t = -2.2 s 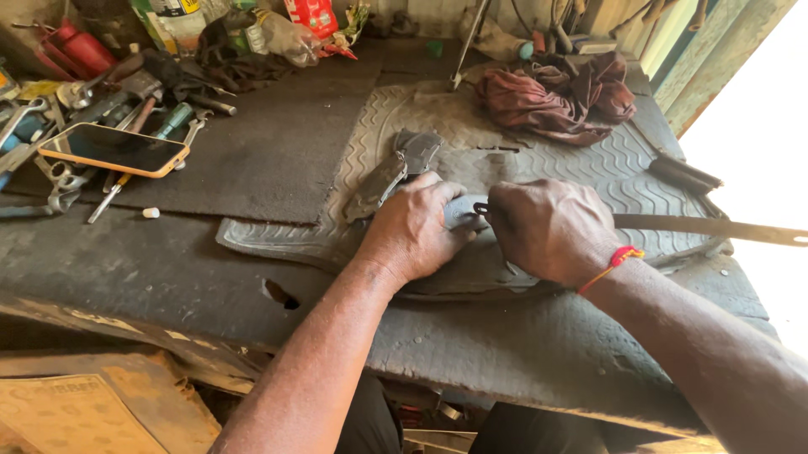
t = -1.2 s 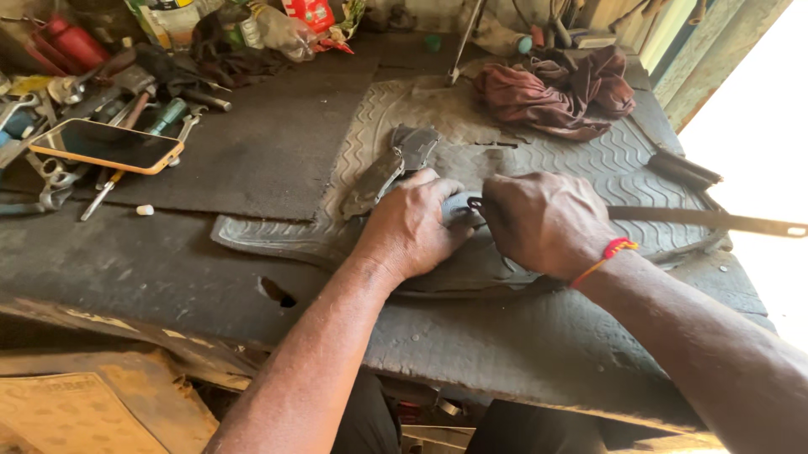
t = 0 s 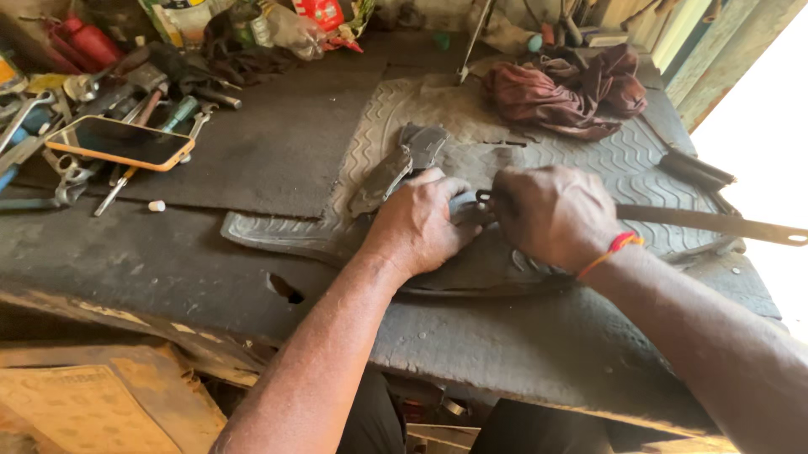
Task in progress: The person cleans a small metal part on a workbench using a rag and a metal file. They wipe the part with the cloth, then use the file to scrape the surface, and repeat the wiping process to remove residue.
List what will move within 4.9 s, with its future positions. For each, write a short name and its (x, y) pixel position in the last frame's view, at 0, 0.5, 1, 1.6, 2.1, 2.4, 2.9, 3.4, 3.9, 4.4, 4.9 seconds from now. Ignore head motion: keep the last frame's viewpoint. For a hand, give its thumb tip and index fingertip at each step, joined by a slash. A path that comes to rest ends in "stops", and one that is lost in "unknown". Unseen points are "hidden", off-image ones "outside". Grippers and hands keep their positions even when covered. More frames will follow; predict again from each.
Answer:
grey metal brake pad: (461, 207) (463, 206) (463, 209) (465, 210) (464, 205) (471, 205) (480, 201) (477, 223) (475, 186) (483, 205) (474, 199)
long flat metal file blade: (648, 214) (650, 212) (656, 216) (654, 216) (662, 212) (675, 202) (688, 204) (687, 211) (672, 233) (676, 236) (669, 204)
left hand: (480, 226)/(470, 200) (481, 225)/(471, 199) (482, 230)/(471, 204) (482, 221)/(474, 197) (479, 225)/(482, 190) (474, 228)/(477, 177) (468, 219)/(496, 173) (475, 208)/(466, 153) (483, 208)/(454, 130) (485, 222)/(463, 147) (478, 207)/(472, 160)
right hand: (496, 204)/(506, 203) (495, 204)/(507, 203) (497, 205)/(510, 206) (500, 211)/(513, 213) (502, 208)/(514, 208) (530, 160)/(541, 154) (547, 145)/(558, 138) (536, 168)/(547, 164) (514, 197)/(521, 193) (522, 186)/(519, 184) (525, 178)/(519, 164)

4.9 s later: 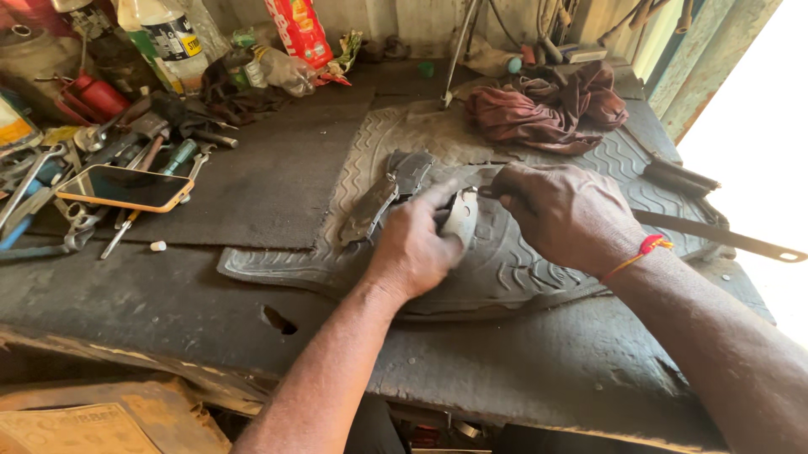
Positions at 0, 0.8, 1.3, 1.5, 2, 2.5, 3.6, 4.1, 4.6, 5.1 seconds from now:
long flat metal file blade: (644, 218) (643, 221) (639, 220) (631, 227) (622, 223) (622, 221) (628, 219) stops
left hand: (463, 229)/(455, 185) (477, 252)/(458, 197) (475, 252)/(462, 204) (471, 248)/(460, 198) stops
right hand: (504, 200)/(498, 187) (489, 212)/(498, 199) (492, 218)/(497, 208) (487, 228)/(492, 218) (478, 229)/(488, 213) (477, 221)/(490, 211) (479, 215)/(487, 209) stops

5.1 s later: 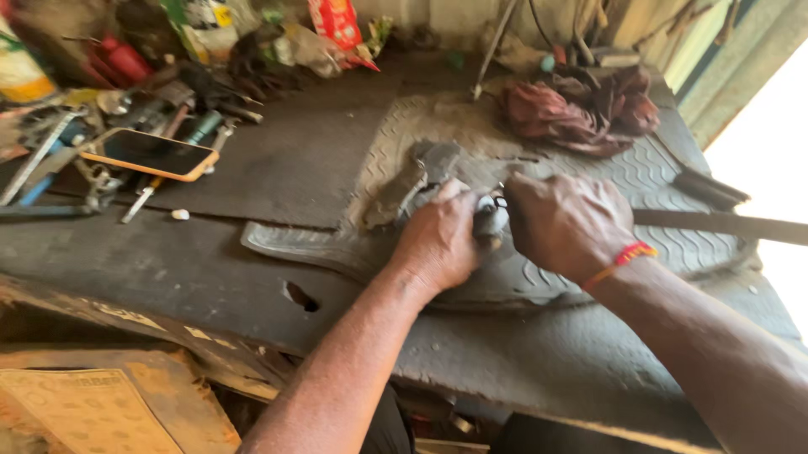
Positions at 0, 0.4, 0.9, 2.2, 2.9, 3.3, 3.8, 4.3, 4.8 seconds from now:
long flat metal file blade: (667, 218) (666, 237) (658, 235) (660, 228) (664, 234) (663, 243) (662, 232) stops

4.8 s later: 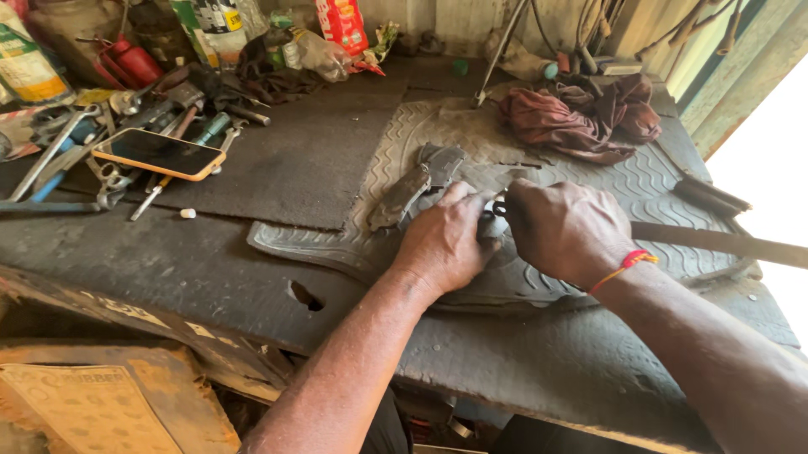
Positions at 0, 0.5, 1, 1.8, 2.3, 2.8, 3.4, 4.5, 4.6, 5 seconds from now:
grey metal brake pad: (490, 219) (495, 209) (509, 199) (457, 195) (500, 158) (470, 133) (450, 135) (489, 187) (492, 185) (491, 175)
long flat metal file blade: (664, 233) (690, 229) (715, 223) (630, 257) stops
maroon rag: (579, 119) (579, 119) (579, 119) (579, 119) (579, 119) (581, 118) (568, 183) (625, 172) stops
left hand: (494, 241)/(493, 195) (489, 230)/(495, 177) (501, 213)/(506, 190) (439, 158)/(428, 147) (486, 114)/(485, 120) (438, 89)/(443, 91) (421, 85)/(424, 100) (481, 147)/(473, 144) (484, 145)/(475, 143) (491, 146)/(480, 142)
right hand: (507, 215)/(520, 211) (542, 194)/(548, 185) (571, 163)/(578, 155) (506, 239)/(504, 223) (584, 163)/(587, 144) (554, 164)/(557, 143) (524, 227)/(505, 199) (537, 224)/(518, 208) (538, 214)/(528, 211) (541, 209)/(535, 187)

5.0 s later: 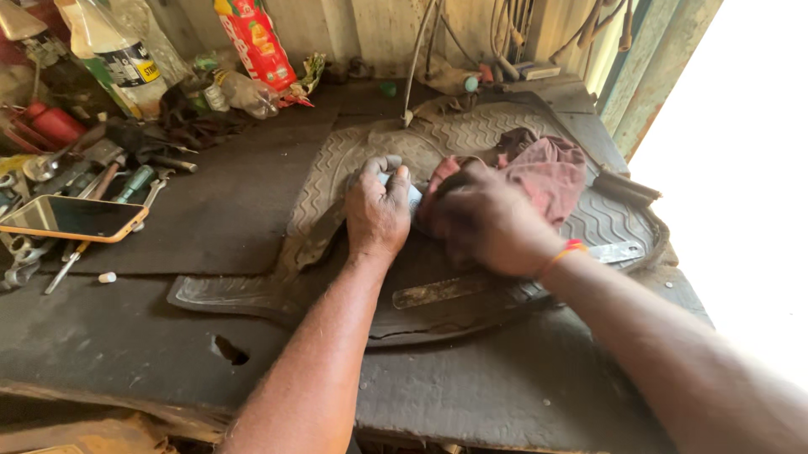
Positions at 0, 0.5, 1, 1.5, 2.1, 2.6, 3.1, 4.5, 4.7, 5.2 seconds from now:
grey metal brake pad: (410, 195) (400, 178) (424, 196) (429, 203) (439, 196) (439, 192) (449, 193) (440, 203) (436, 203) (416, 197)
maroon rag: (520, 179) (520, 178) (523, 157) (517, 177) (537, 166) (527, 169) (523, 153) (537, 149) (538, 153) (520, 158)
left hand: (404, 168)/(396, 164) (415, 174)/(389, 148) (417, 173)/(423, 173) (421, 184)/(427, 191) (443, 200)/(444, 190) (439, 193)/(437, 188) (457, 213)/(419, 128) (436, 180)/(446, 182) (429, 176)/(438, 186) (395, 158)/(424, 160)
right hand: (453, 227)/(444, 205) (443, 218)/(436, 177) (512, 148)/(512, 135) (446, 213)/(431, 197) (474, 200)/(463, 191) (458, 227)/(452, 214) (480, 178)/(476, 159) (487, 183)/(460, 164) (475, 208)/(449, 168) (451, 197)/(429, 168)

